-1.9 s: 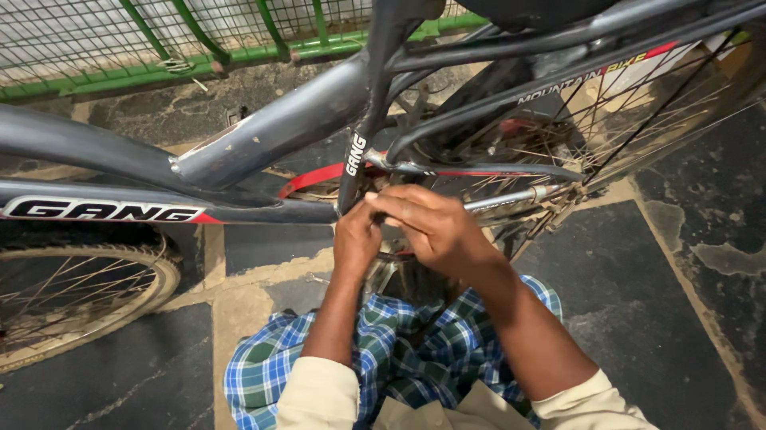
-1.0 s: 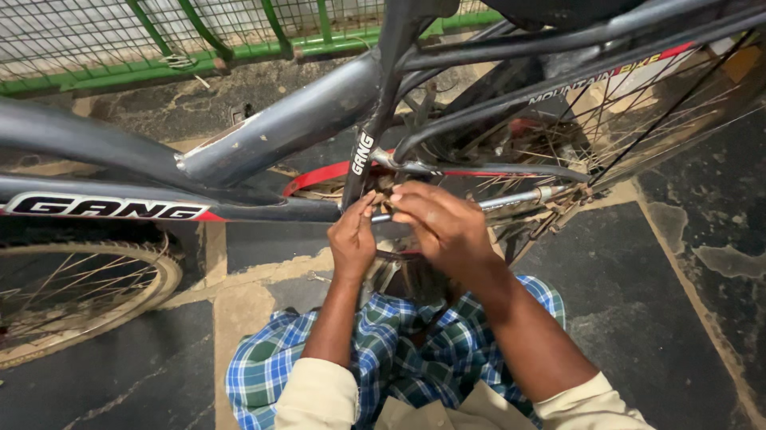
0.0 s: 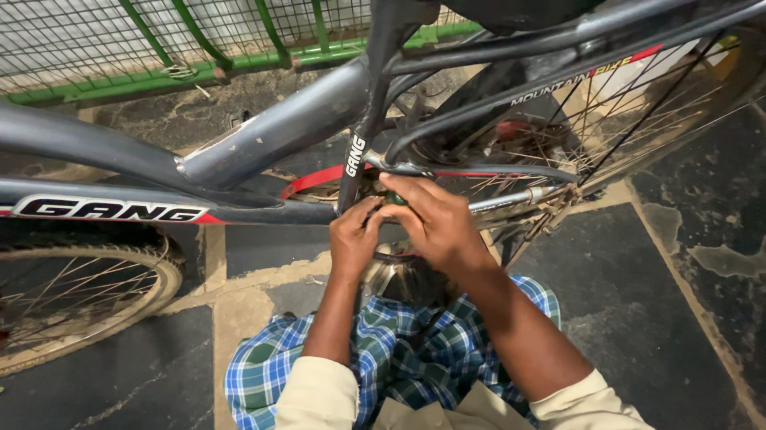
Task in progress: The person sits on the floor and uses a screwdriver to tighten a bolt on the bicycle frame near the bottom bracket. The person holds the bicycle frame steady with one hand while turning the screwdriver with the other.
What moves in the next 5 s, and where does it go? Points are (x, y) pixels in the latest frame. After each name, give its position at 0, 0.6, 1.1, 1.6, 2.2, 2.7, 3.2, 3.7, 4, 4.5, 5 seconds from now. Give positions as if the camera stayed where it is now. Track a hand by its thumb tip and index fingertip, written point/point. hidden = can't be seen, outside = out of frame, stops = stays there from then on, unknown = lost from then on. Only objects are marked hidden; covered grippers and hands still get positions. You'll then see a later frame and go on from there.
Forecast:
green-handled screwdriver with yellow shaft: (395, 198) (387, 204) hidden hidden hidden (387, 212) (390, 223) hidden hidden hidden (394, 209)
left hand: (379, 211)/(376, 197) (375, 218)/(377, 197) (376, 214)/(379, 195) (381, 222)/(382, 203) (382, 219)/(384, 201) (376, 219)/(381, 207) (377, 219)/(382, 202) (381, 223)/(386, 209) (379, 225)/(385, 207) (379, 222)/(383, 210) (383, 219)/(384, 203)
right hand: (395, 209)/(388, 180) (378, 211)/(378, 186) (387, 212)/(376, 188) (375, 228)/(375, 205) (384, 224)/(379, 198) (392, 222)/(376, 185) (385, 225)/(389, 203) (380, 223)/(373, 200) (375, 227)/(377, 208) (398, 231)/(389, 220) (398, 213)/(391, 185)

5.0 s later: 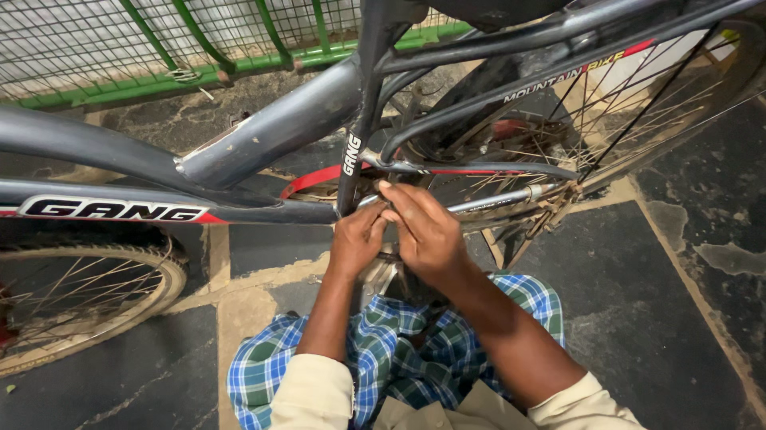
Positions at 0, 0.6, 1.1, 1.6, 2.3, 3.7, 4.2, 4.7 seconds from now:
green-handled screwdriver with yellow shaft: (390, 207) (396, 231) (381, 231) (388, 215) hidden hidden hidden (375, 222)
right hand: (395, 211)/(386, 183) (388, 233)/(395, 217) (382, 234)/(368, 206) (383, 222)/(376, 192) (371, 236)/(374, 219) (371, 228)/(376, 208) (374, 228)/(365, 222) (367, 236)/(360, 198)

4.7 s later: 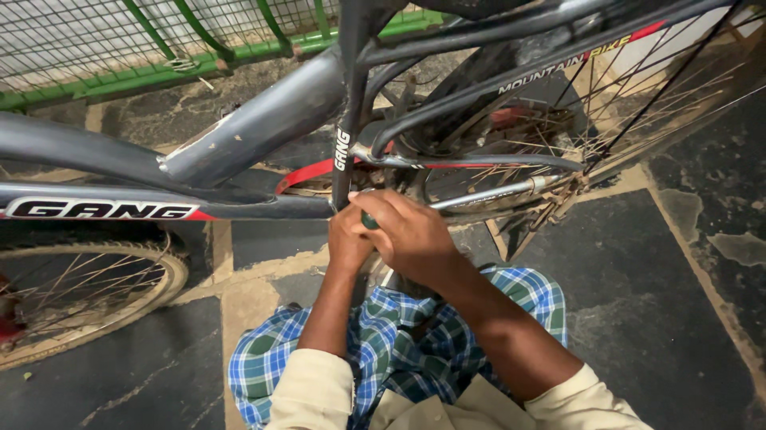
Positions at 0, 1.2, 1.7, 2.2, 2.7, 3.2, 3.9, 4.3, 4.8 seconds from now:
green-handled screwdriver with yellow shaft: (370, 220) (384, 224) (368, 218) (379, 195) (398, 233) (376, 198) (386, 222) (367, 195) (388, 214)
right hand: (363, 234)/(354, 195) (365, 236)/(379, 208) (371, 228)/(366, 203) (370, 202)/(376, 178) (395, 243)/(414, 232) (376, 197)/(366, 173) (366, 224)/(380, 200) (369, 207)/(356, 169) (382, 212)/(385, 201)

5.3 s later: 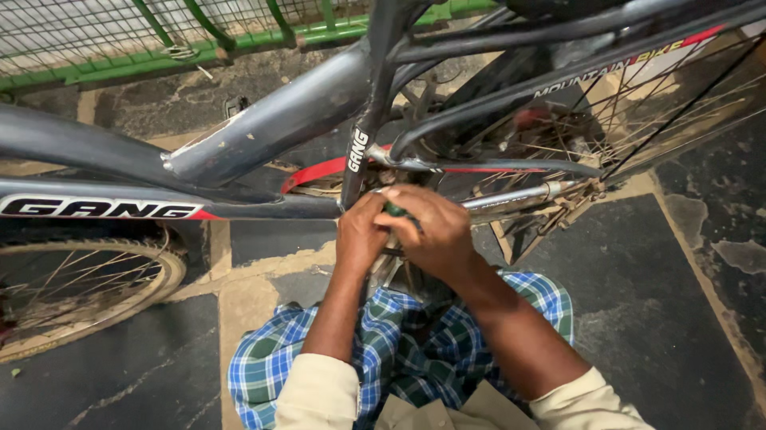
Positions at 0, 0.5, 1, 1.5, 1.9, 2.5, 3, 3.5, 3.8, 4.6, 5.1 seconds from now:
green-handled screwdriver with yellow shaft: (395, 209) (420, 185) (426, 194) (426, 210) (386, 225) (371, 246) (380, 255) hidden hidden hidden (401, 215)
left hand: (387, 214)/(389, 196) (399, 217)/(384, 186) (401, 215)/(382, 183) (405, 218)/(381, 187) (393, 219)/(384, 185) (411, 214)/(390, 190) (392, 213)/(390, 190) (384, 216)/(387, 202) (384, 213)/(385, 208) (395, 211)/(387, 205) (395, 212)/(393, 206)
right hand: (381, 213)/(395, 195) (413, 188)/(425, 167) (420, 196)/(441, 175) (419, 213)/(447, 200) (391, 252)/(396, 248) (357, 293)/(349, 286) (379, 253)/(376, 242) (386, 200)/(387, 171) (388, 196)/(382, 171) (366, 191)/(381, 175) (400, 225)/(412, 216)

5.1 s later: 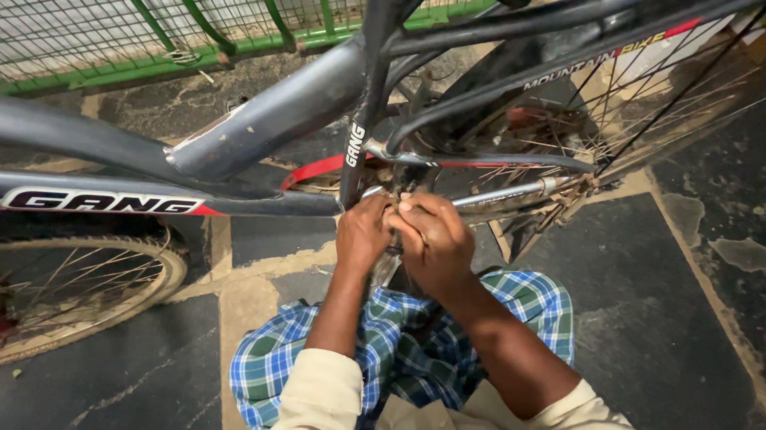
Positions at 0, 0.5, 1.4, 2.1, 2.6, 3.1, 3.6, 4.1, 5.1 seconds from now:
green-handled screwdriver with yellow shaft: (396, 208) (400, 209) (402, 212) (400, 196) (399, 184) (401, 216) (399, 214) (396, 212) hidden
right hand: (395, 217)/(407, 208) (399, 211)/(402, 191) (391, 210)/(396, 192) (382, 212)/(386, 198) (391, 188)/(394, 160) (373, 217)/(410, 208) (387, 204)/(387, 191) (395, 214)/(395, 188) (383, 210)/(387, 196)

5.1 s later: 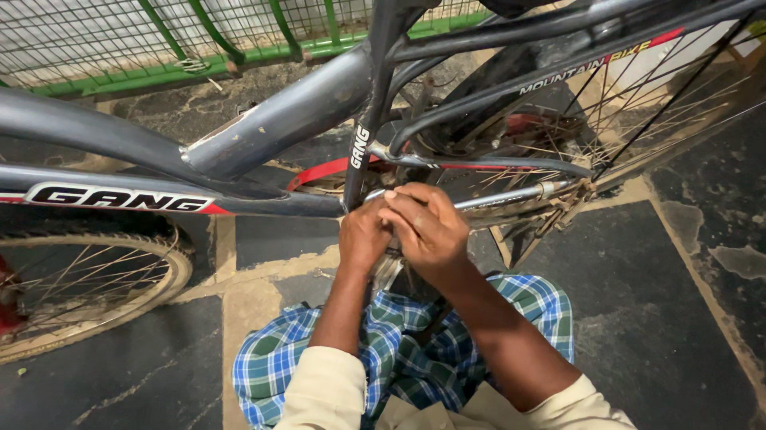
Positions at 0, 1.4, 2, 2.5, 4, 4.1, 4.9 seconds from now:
green-handled screwdriver with yellow shaft: hidden (402, 200) (412, 193) (413, 215) (410, 215) (412, 216) (404, 221)
right hand: (388, 209)/(392, 195) (388, 203)/(397, 177) (396, 195)/(412, 171) (385, 210)/(408, 199) (403, 215)/(416, 201) (403, 218)/(418, 202) (405, 224)/(403, 201)

